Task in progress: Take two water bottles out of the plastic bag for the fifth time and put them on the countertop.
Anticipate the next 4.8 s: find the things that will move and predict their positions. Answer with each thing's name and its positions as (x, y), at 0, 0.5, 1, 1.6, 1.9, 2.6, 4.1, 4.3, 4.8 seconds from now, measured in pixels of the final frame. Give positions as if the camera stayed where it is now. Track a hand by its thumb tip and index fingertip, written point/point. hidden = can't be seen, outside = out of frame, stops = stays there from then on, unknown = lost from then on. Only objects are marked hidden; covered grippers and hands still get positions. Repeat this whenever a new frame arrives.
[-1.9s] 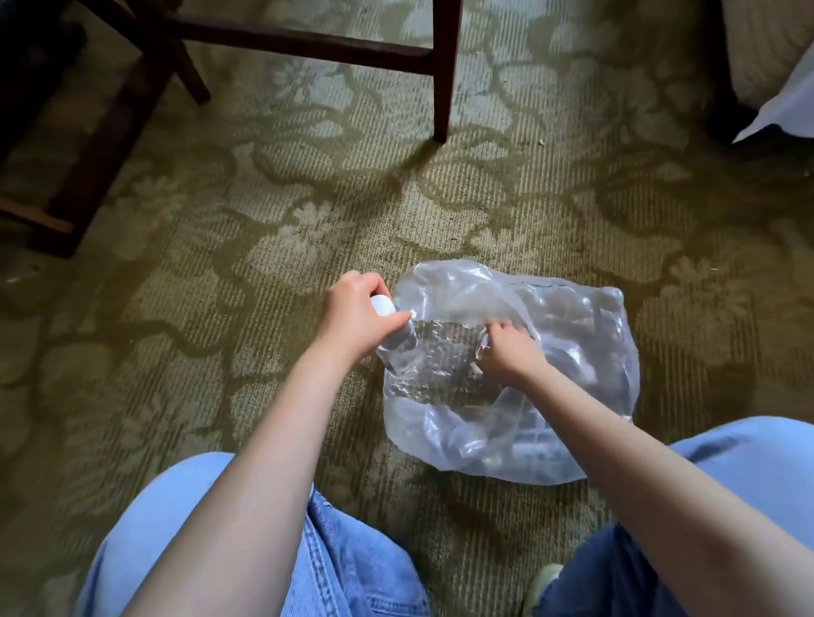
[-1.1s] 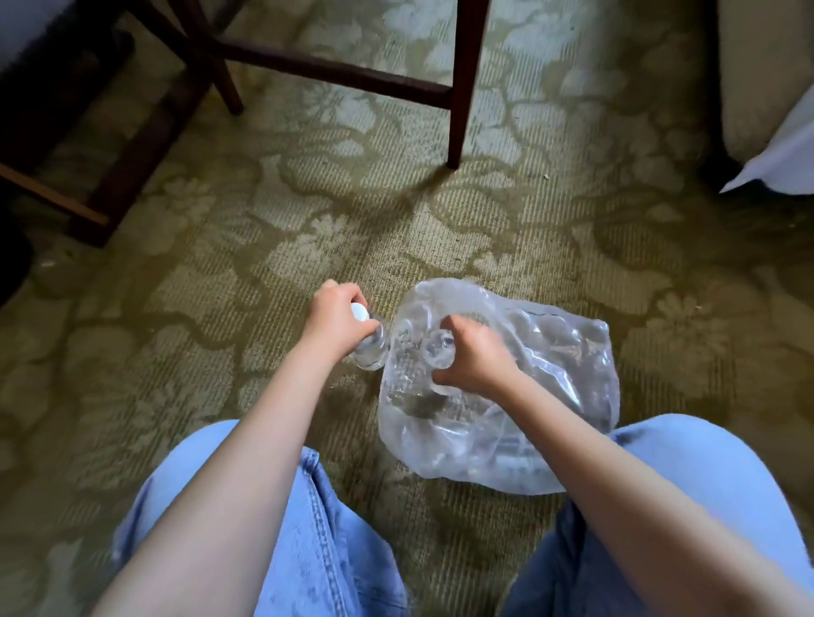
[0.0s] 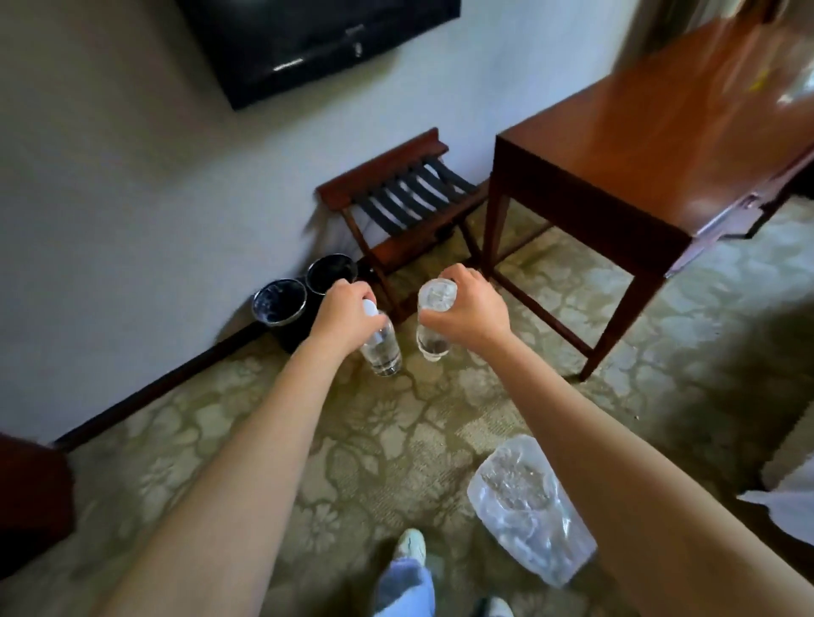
white-capped water bottle: (380, 343) outside outside outside hidden outside outside outside outside
white-capped water bottle: (435, 319) (40, 444) outside outside outside outside outside outside outside
left hand: (386, 314)/(374, 307) outside outside unknown
right hand: (421, 310)/(440, 283) (45, 414)/(74, 358) outside outside unknown

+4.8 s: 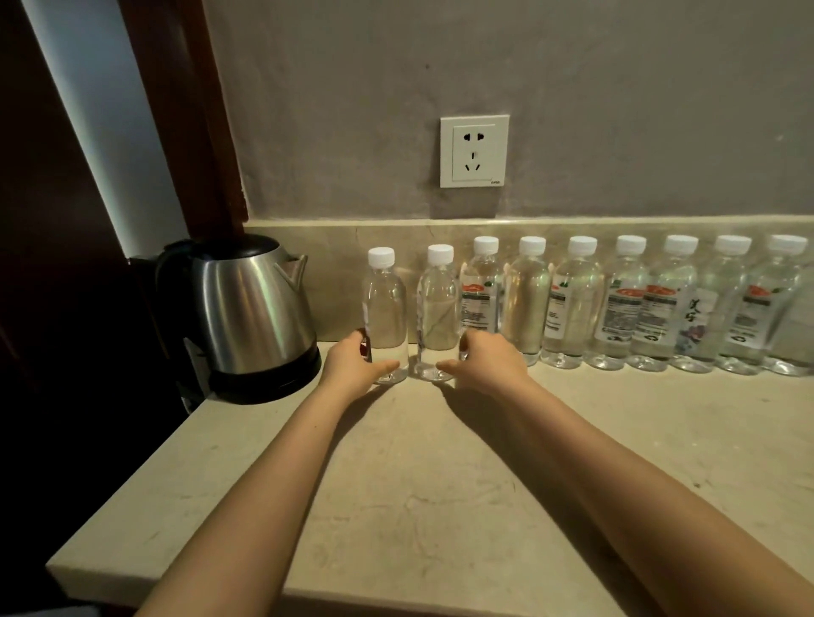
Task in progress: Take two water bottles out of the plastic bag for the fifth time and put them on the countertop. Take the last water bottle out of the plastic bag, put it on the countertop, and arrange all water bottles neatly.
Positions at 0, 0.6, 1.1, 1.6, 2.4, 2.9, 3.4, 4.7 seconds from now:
white-capped water bottle: (385, 318) (402, 301) stops
left hand: (400, 362)/(374, 339) (407, 338)/(383, 349) (519, 326)/(515, 322) outside unknown
right hand: (438, 359)/(462, 350) (441, 349)/(454, 353) (559, 343)/(563, 348) outside unknown

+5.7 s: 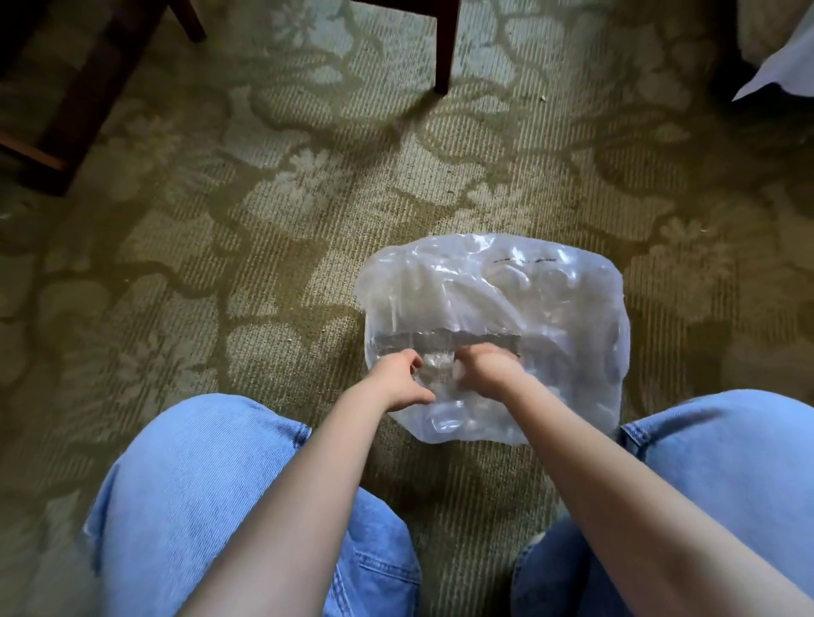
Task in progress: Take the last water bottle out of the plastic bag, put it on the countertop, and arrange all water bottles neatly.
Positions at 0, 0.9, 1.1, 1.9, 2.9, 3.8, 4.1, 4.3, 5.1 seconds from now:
white-capped water bottle: (445, 371) outside hidden hidden hidden hidden hidden hidden hidden

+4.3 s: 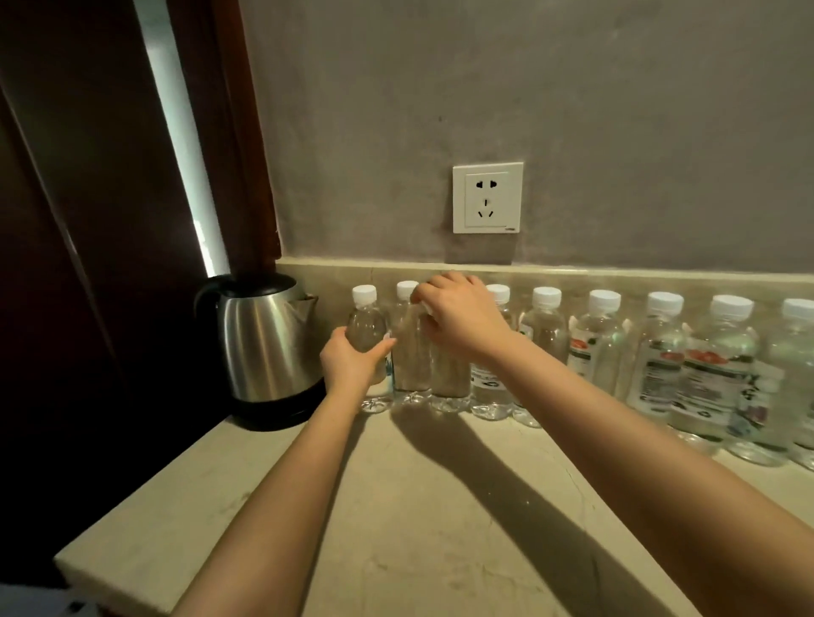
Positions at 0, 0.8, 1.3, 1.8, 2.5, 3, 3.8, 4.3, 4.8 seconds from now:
white-capped water bottle: (449, 366) (449, 366) (449, 366) (449, 366) (449, 366) (449, 366) (449, 366) (449, 350) (443, 351)
white-capped water bottle: (370, 351) (353, 349) (353, 339) (350, 337) (351, 339) (352, 339) (357, 345) stops
white-capped water bottle: (491, 375) (491, 375) (491, 375) (491, 375) (491, 375) (491, 375) (491, 375) (492, 352) (491, 353)
left hand: (396, 337)/(361, 337) (378, 309)/(383, 300) (383, 300)/(370, 290) (366, 298)/(373, 289) (362, 304)/(366, 290) (371, 300)/(382, 281) (444, 259)/(448, 247) (455, 298)/(462, 298) (459, 299)/(437, 289)
right hand: (425, 312)/(414, 296) (402, 302)/(400, 278) (399, 301)/(402, 279) (390, 300)/(392, 288) (394, 306)/(401, 282) (396, 302)/(390, 282) (470, 275)/(477, 263) (488, 301)/(480, 284) (471, 298)/(504, 287)

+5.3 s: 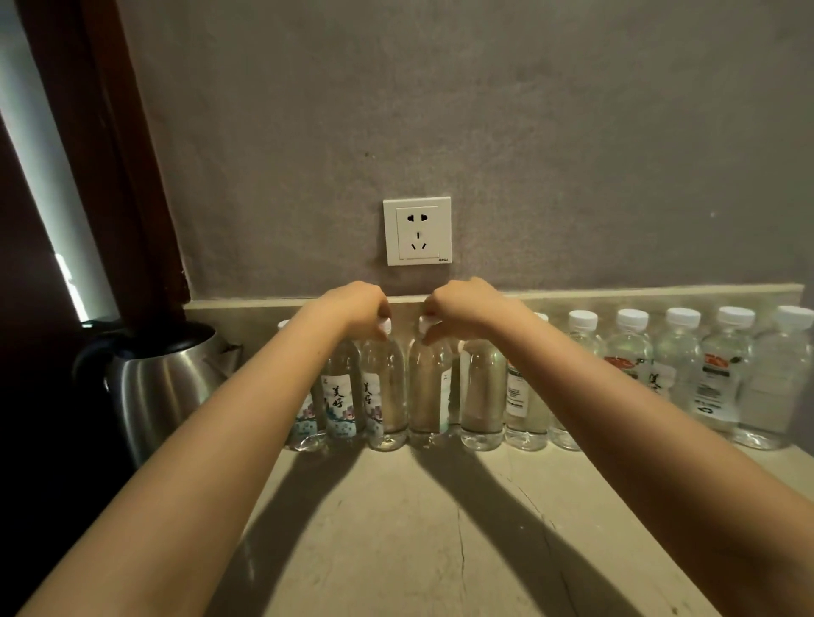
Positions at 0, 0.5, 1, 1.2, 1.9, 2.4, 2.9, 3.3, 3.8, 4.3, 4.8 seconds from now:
white-capped water bottle: (340, 392) (340, 392) (340, 392) (340, 392) (337, 387) (336, 387) (335, 371) stops
white-capped water bottle: (384, 385) (379, 385) (379, 386) (379, 385) (381, 384) (380, 383) (378, 387) (395, 414) stops
white-capped water bottle: (527, 397) (527, 397) (527, 397) (527, 397) (527, 397) (527, 397) (527, 397) (527, 397) (539, 382) (532, 383) (530, 383)
left hand: (386, 335)/(387, 323) (382, 339)/(368, 328) (384, 337)/(378, 319) (385, 337)/(379, 317) (347, 339)/(336, 332) (347, 336)/(341, 322) (381, 324)/(379, 307) (459, 269)/(458, 258) (519, 305)/(501, 308) (488, 327)/(482, 326) (498, 323)/(476, 314)
right hand: (418, 340)/(431, 321) (412, 346)/(412, 324) (402, 342)/(417, 322) (399, 338)/(414, 317) (365, 342)/(366, 314) (384, 329)/(395, 296) (406, 338)/(414, 313) (483, 280)/(486, 268) (540, 317)/(521, 297) (519, 326)/(513, 318) (517, 323)/(516, 305)

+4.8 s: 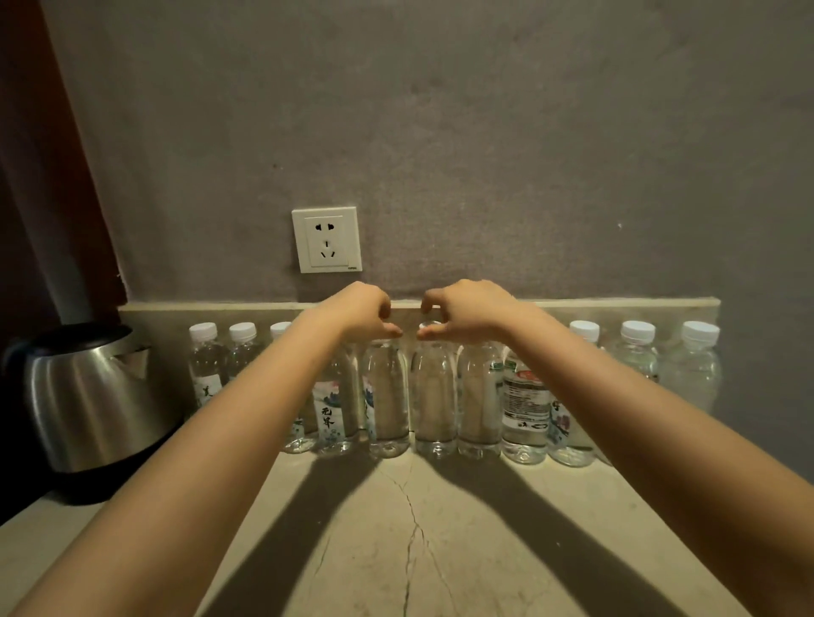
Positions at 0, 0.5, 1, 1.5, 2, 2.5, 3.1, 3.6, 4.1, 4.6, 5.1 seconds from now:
white-capped water bottle: (525, 405) (525, 405) (525, 405) (525, 405) (525, 405) (537, 393) (542, 395) (537, 394) (530, 395) stops
left hand: (401, 332)/(386, 321) (390, 336)/(364, 336) (385, 339)/(367, 336) (388, 341)/(372, 341) (427, 265)/(417, 254) (491, 339)/(487, 318) (490, 340)/(470, 335) (479, 338)/(478, 316) (486, 331)/(459, 332) (481, 344)/(470, 339) (487, 346)/(466, 338)
right hand: (414, 332)/(425, 313) (415, 336)/(428, 324) (411, 345)/(411, 325) (407, 340)/(421, 321) (454, 289)/(464, 274) (526, 337)/(511, 319) (522, 336)/(508, 319) (518, 339)/(503, 315) (507, 336)/(522, 321) (514, 343)/(501, 320) (518, 346)/(501, 324)

